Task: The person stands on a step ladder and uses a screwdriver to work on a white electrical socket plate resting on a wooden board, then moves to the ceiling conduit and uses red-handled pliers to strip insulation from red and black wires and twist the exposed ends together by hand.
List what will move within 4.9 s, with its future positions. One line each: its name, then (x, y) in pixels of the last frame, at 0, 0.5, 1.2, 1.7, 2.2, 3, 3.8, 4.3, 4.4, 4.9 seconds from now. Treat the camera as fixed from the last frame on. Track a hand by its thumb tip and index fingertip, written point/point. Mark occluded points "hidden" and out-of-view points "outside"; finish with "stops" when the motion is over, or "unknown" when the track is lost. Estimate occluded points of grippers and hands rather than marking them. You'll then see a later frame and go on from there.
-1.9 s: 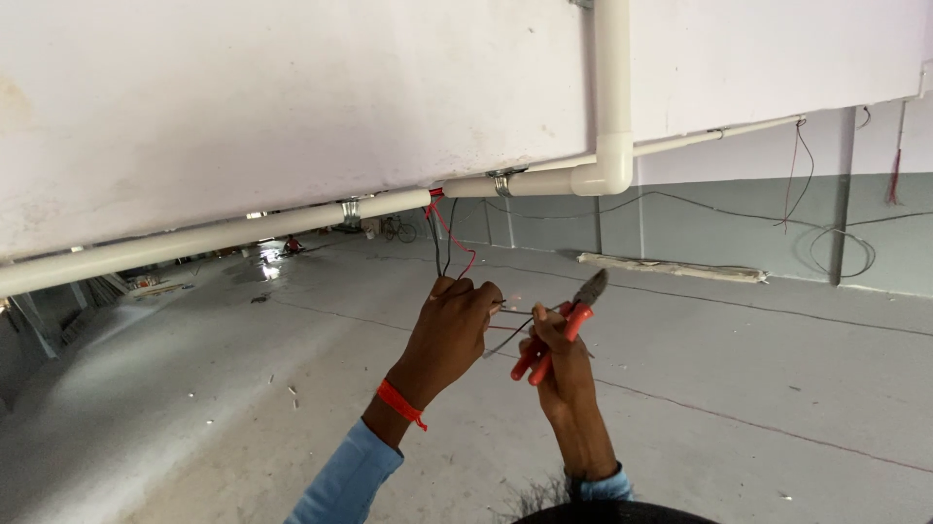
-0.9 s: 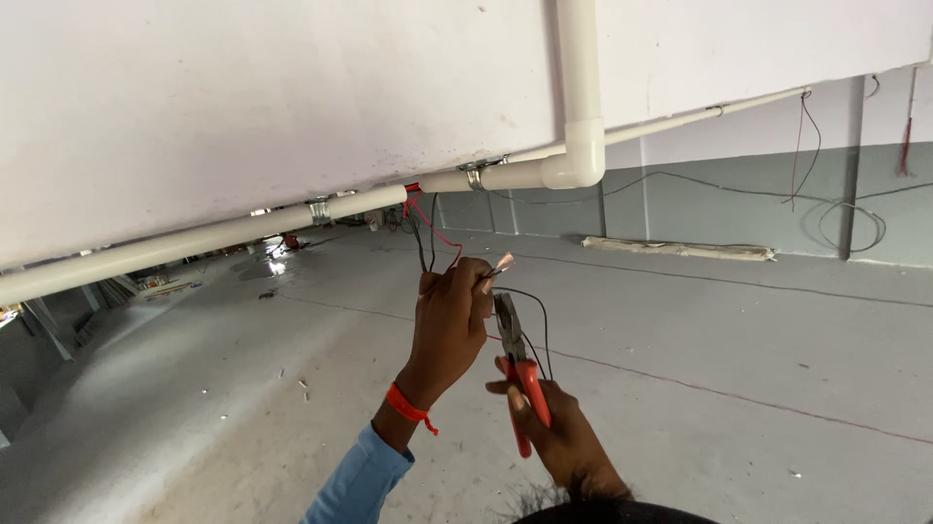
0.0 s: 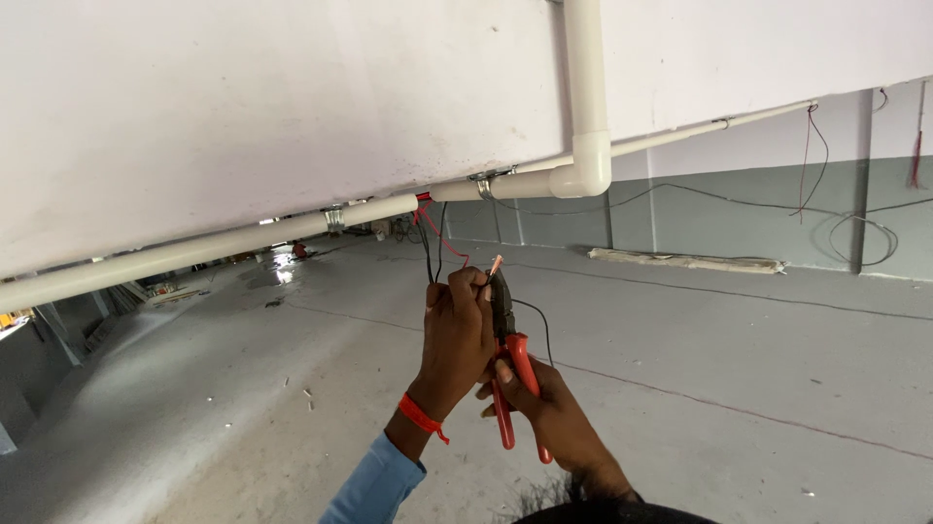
red-handled pliers: (510, 349) (508, 329) (510, 334) (510, 330) (513, 327) (549, 382) outside outside outside outside
black and red electrical wires: (488, 284) (487, 282) (475, 287) (472, 292) (471, 294) (479, 285) (514, 329) (524, 351) (530, 357) (532, 364)
left hand: (488, 291)/(482, 282) (488, 290)/(481, 272) (508, 321)/(478, 304) (503, 302)/(460, 309) (500, 296)/(456, 311) (466, 274)/(466, 289) (498, 321)/(506, 318) (503, 326)/(517, 308) (502, 328)/(519, 310) (502, 337)/(519, 320)
right hand: (501, 363)/(478, 373) (490, 352)/(484, 338) (501, 360)/(495, 345) (500, 358)/(489, 337) (505, 353)/(485, 349) (531, 412)/(511, 380) outside outside outside outside

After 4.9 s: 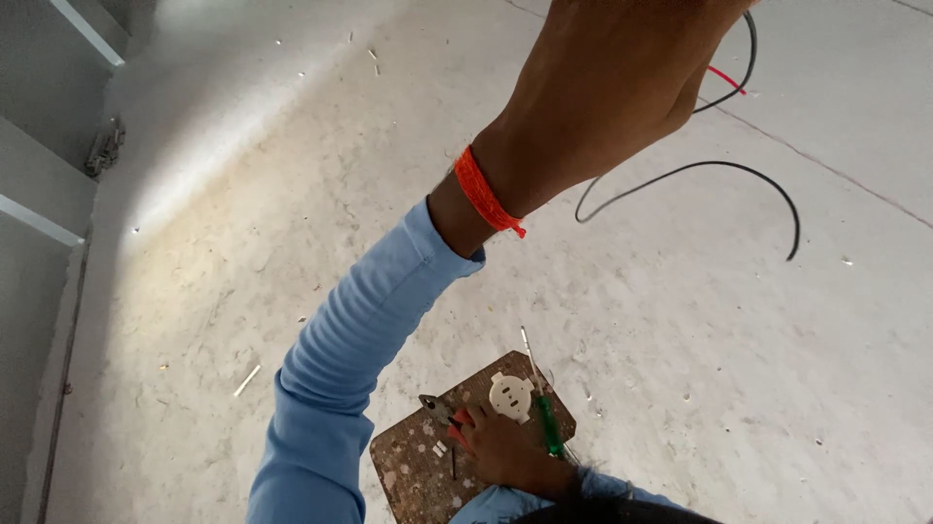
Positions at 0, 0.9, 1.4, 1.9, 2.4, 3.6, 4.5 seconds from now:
red-handled pliers: (450, 419) (469, 428) (469, 428) (469, 428) hidden hidden hidden
black and red electrical wires: (736, 87) (758, 96) (763, 106) (772, 52) (781, 6) outside outside
left hand: (685, 22)/outside (689, 15)/outside (715, 2)/outside outside outside outside outside
right hand: (477, 458)/(471, 426) (505, 400)/(524, 346) (537, 383)/(538, 349) (615, 340)/(615, 321) (750, 61)/(816, 26) outside outside

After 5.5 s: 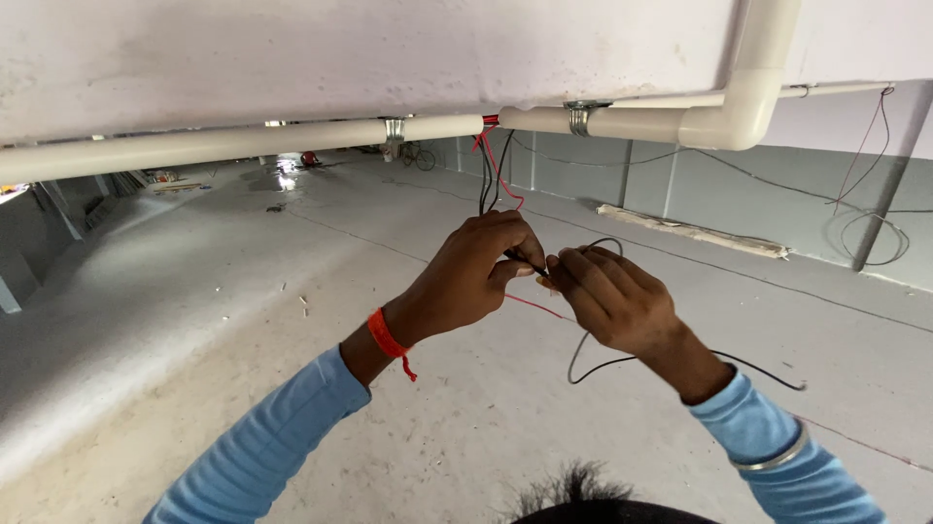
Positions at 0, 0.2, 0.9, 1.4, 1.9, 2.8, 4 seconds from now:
black and red electrical wires: (539, 269) (539, 269) (539, 259) (532, 273) (528, 263) (535, 243) (512, 258)
left hand: (528, 266)/(530, 268) (531, 268)/(530, 269) (520, 258)/(520, 260) (515, 260)/(517, 261) (511, 259)/(512, 260) (526, 240)/(522, 238) (499, 254)/(503, 251)
right hand: (546, 278)/(559, 264) (553, 275)/(554, 279) (555, 258)/(556, 253) (544, 297)/(543, 264) (539, 258)/(538, 284) (544, 250)/(559, 242) (520, 275)/(530, 257)

